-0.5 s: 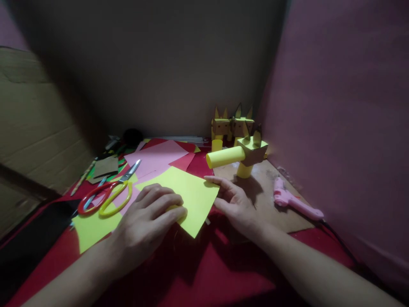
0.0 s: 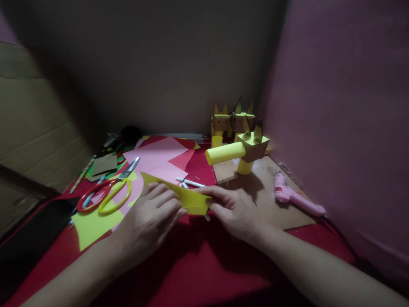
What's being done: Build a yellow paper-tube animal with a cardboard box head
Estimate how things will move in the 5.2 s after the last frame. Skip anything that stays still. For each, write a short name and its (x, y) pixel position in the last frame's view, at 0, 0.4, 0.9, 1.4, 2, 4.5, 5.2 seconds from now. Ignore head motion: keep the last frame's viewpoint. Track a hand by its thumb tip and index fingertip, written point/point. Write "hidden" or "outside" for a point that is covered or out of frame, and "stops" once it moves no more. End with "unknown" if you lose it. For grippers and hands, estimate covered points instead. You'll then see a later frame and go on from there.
yellow paper sheet: (182, 196) (183, 206) (186, 203) (180, 192) (179, 193) (180, 209) (182, 207)
left hand: (183, 208)/(180, 216) (186, 211)/(182, 213) (183, 208)/(188, 196) (164, 194)/(162, 179) (160, 187)/(166, 189) (171, 188)/(175, 186) (187, 196)/(178, 201)
right hand: (207, 205)/(191, 194) (202, 212)/(184, 201) (206, 210)/(187, 198) (209, 197)/(204, 178) (211, 189)/(202, 181) (208, 199)/(212, 207) (218, 188)/(217, 187)

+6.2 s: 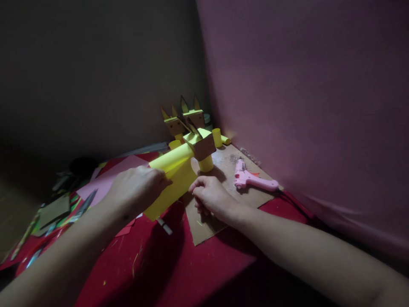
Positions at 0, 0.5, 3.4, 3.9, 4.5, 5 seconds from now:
yellow paper sheet: (173, 186) (173, 183) (169, 181) (167, 184) (171, 181) (162, 186)
left hand: (170, 182)/(157, 190) (170, 182)/(158, 189) (156, 187)/(148, 195) (157, 190)/(148, 195) (160, 195)/(159, 187) (148, 198)/(153, 184)
right hand: (194, 195)/(191, 191) (190, 208)/(182, 210) (185, 218)/(177, 219) (186, 217)/(179, 218) (172, 221)/(187, 218) (177, 218)/(192, 215)

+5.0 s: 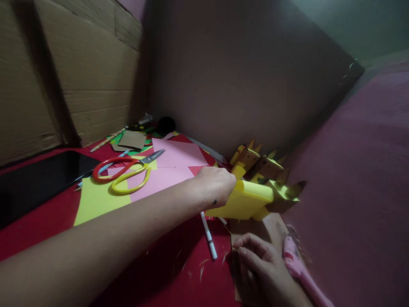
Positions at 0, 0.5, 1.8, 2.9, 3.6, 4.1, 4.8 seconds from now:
left hand: (222, 203)/(225, 191) (219, 203)/(220, 192) (224, 200)/(218, 196) (227, 199)/(220, 201) (232, 198)/(222, 198) (234, 198)/(223, 199) (236, 205)/(219, 202)
right hand: (236, 245)/(237, 252) (236, 246)/(236, 252) (235, 247)/(234, 248) (237, 249)/(236, 247) (233, 230)/(227, 230) (227, 233)/(224, 232) (246, 226)/(241, 226)

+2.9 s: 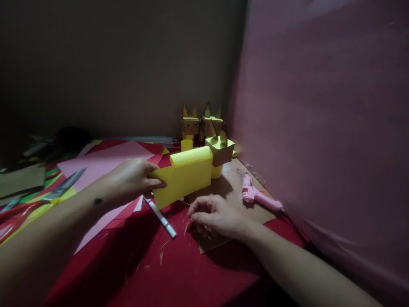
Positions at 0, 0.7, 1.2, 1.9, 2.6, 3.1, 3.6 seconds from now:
yellow paper sheet: (182, 182) (186, 179) (185, 181) (189, 178) (190, 180) (189, 180) (180, 178)
left hand: (165, 183)/(161, 189) (168, 180)/(165, 184) (168, 180)/(163, 185) (172, 185)/(164, 190) (176, 184)/(166, 188) (176, 184)/(165, 190) (167, 187)/(158, 187)
right hand: (194, 219)/(190, 218) (187, 205)/(186, 207) (182, 211)/(183, 211) (201, 194)/(200, 195) (217, 180)/(214, 181) (214, 170)/(214, 170) (209, 168)/(209, 165)

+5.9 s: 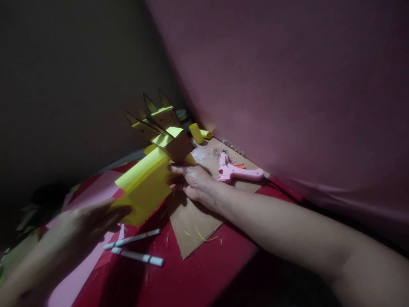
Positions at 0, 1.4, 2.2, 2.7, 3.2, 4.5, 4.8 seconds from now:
yellow paper sheet: (146, 193) (110, 263) (100, 268) (100, 268) (94, 286) (100, 270) (100, 279)
left hand: (117, 217)/(129, 210) (58, 282)/(82, 255) (53, 282)/(58, 265) (57, 280)/(69, 258) (40, 295)/(38, 295) (54, 281)/(69, 287) (54, 281)/(66, 288)
right hand: (167, 168)/(170, 162) (138, 224)/(146, 216) (136, 221)/(122, 214) (133, 225)/(123, 219) (133, 224)/(133, 221) (125, 231)/(133, 229) (127, 231)/(137, 229)

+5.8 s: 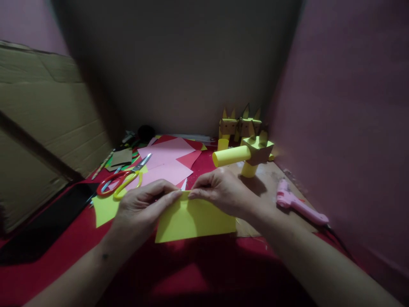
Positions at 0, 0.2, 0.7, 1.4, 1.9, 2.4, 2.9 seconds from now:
yellow paper sheet: (194, 217) (181, 212) (179, 214) (193, 221) (190, 207) (194, 226) (180, 183)
left hand: (181, 191)/(180, 200) (159, 187)/(155, 194) (161, 187)/(154, 196) (181, 201)/(171, 213) (155, 186)/(161, 181) (186, 196)/(178, 205) (158, 173)/(162, 170)
right hand: (188, 192)/(193, 201) (217, 190)/(222, 200) (211, 189)/(208, 185) (218, 199)/(219, 207) (222, 190)/(225, 196) (192, 211)/(211, 220) (208, 193)/(203, 188)

